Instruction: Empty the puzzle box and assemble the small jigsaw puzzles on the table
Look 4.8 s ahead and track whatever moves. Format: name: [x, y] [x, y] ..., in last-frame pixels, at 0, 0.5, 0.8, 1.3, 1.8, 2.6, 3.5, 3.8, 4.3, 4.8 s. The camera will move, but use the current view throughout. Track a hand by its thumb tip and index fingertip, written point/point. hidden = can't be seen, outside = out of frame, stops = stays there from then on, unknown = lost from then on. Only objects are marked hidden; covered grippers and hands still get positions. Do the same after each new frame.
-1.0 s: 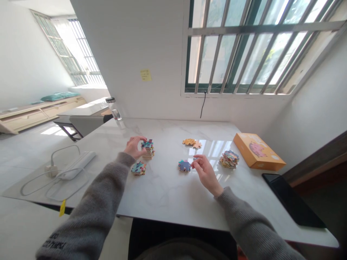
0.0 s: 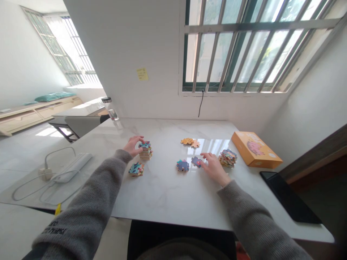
purple and red puzzle piece: [197, 162] [196, 162] [195, 161] [193, 162] [185, 166] [149, 143] [145, 145] stops
teal and red puzzle piece: hidden hidden hidden hidden hidden [196, 164] [196, 164] [198, 164] [196, 159] [188, 162]
left hand: [141, 148]/[144, 144] [174, 163]/[178, 162] [181, 167]/[184, 165] [180, 167]/[183, 165] [182, 171]/[185, 164] [146, 149]/[149, 144] [141, 148]/[144, 143] [157, 152]/[161, 148] [187, 166]/[190, 158] [189, 165]/[190, 159]
right hand: [200, 160]/[200, 155] [197, 164]/[196, 157] [196, 163]/[195, 156] [195, 166]/[194, 162] [190, 170]/[186, 162] [193, 166]/[189, 156] [197, 162]/[194, 154] [198, 166]/[202, 161] [198, 159]/[201, 161] [191, 164]/[190, 159]

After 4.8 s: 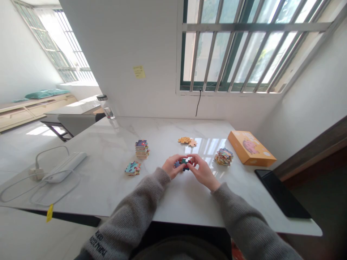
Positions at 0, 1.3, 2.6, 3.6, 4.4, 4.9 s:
teal and red puzzle piece: [185, 161] [150, 142] [144, 144] [141, 143] stops
navy and peach puzzle piece: [180, 164] [180, 164] [180, 164] [183, 163] [178, 165] [132, 166]
left hand: [186, 164]/[187, 158] [149, 148]/[149, 144] [151, 146]/[151, 144] [183, 170]/[184, 161] [170, 171]/[174, 168] [126, 172]/[127, 169]

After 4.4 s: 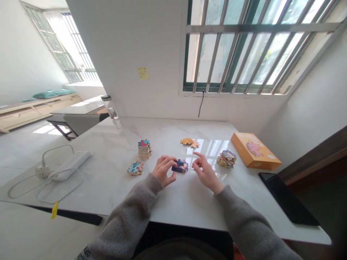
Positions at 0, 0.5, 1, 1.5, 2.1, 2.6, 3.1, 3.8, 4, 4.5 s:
navy and peach puzzle piece: [180, 166] [135, 166] [134, 167] [135, 168] [143, 167] [145, 164] [144, 165] stops
short stack of puzzle pieces: [136, 169] [136, 169] [136, 169] [135, 171] [143, 170] [146, 168] [147, 169] [143, 169] stops
left hand: [173, 172]/[176, 169] [129, 172]/[129, 168] [130, 174]/[132, 165] [131, 175]/[137, 159] [145, 174]/[138, 157] [147, 168]/[140, 158] [152, 173]/[144, 158] [178, 170]/[180, 166] [179, 171]/[180, 167] [179, 172]/[183, 160]
right hand: [193, 163]/[192, 153] [192, 165]/[191, 155] [192, 165]/[191, 155] [192, 166]/[189, 157] [191, 167]/[188, 158] [192, 167]/[188, 158] [191, 167]/[188, 158] [192, 168]/[187, 162] [188, 169]/[185, 164] [189, 169]/[187, 161]

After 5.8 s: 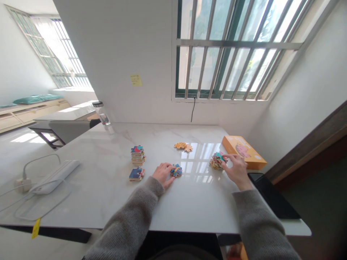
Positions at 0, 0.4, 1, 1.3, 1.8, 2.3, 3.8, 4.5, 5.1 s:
blue multicolored puzzle piece: [176, 170] [177, 170] [178, 170] [178, 169] [177, 170] [178, 174] [137, 148] stops
left hand: [173, 178]/[175, 169] [172, 176]/[174, 172] [174, 175]/[176, 172] [174, 176]/[176, 172] [175, 176]/[177, 170] [176, 178]/[182, 172] [135, 153]/[135, 151] [134, 152]/[134, 150] [156, 161]/[158, 159]
right hand: [223, 161]/[223, 157] [213, 163]/[212, 158] [182, 175]/[180, 172] [182, 175]/[180, 174] [182, 174]/[180, 167] [184, 170]/[182, 162] [187, 168]/[186, 158] [187, 169]/[185, 158] [185, 172]/[181, 166]

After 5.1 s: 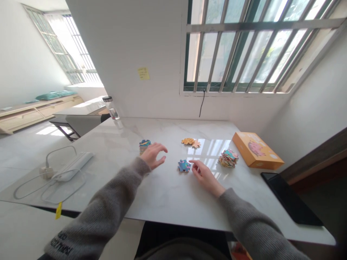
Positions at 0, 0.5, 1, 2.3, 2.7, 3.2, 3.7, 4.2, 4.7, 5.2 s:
teal and blue puzzle piece: [184, 165] [184, 165] [189, 166] [187, 167] [154, 144] [146, 143] stops
pink puzzle piece: hidden hidden hidden hidden [185, 166] [185, 166] [185, 166] [186, 167] [189, 167] [233, 153]
left hand: [164, 156]/[166, 154] [181, 172]/[183, 165] [188, 175]/[189, 165] [181, 172]/[185, 168] [149, 150]/[151, 147] [140, 146]/[142, 143] [180, 168]/[184, 164] [182, 170]/[182, 167] [184, 172]/[185, 168] [183, 172]/[185, 164]
right hand: [193, 168]/[189, 162] [193, 168]/[188, 163] [191, 166]/[189, 162] [196, 163]/[193, 159] [196, 165]/[192, 160] [195, 167]/[191, 161] [192, 172]/[187, 167] [193, 169]/[189, 164] [191, 172]/[189, 164] [229, 153]/[231, 150]

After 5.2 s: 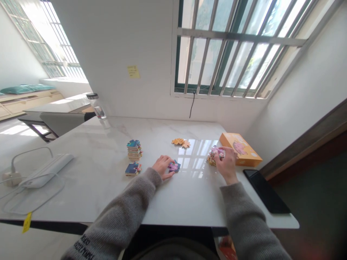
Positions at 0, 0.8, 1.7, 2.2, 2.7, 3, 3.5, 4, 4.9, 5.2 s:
purple and pink puzzle piece: [173, 167] [176, 167] [132, 142] stops
dark blue corner puzzle piece: hidden hidden [174, 166] [174, 166] [174, 167] [175, 167] [178, 171] [180, 168] [162, 174] [164, 177]
left hand: [173, 172]/[174, 164] [175, 171]/[175, 166] [127, 145]/[128, 140] [128, 147]/[130, 142] [170, 169]/[175, 164] [173, 171]/[176, 164] [174, 175]/[174, 170] [174, 169]/[178, 166] [158, 181]/[160, 169] [157, 183]/[162, 173]
right hand: [215, 153]/[217, 150] [180, 172]/[177, 165] [184, 169]/[182, 158] [183, 170]/[179, 163] [184, 171]/[178, 166] [184, 171]/[178, 166] [181, 175]/[179, 167] [183, 167]/[181, 158] [172, 171]/[170, 163] [170, 172]/[169, 163]

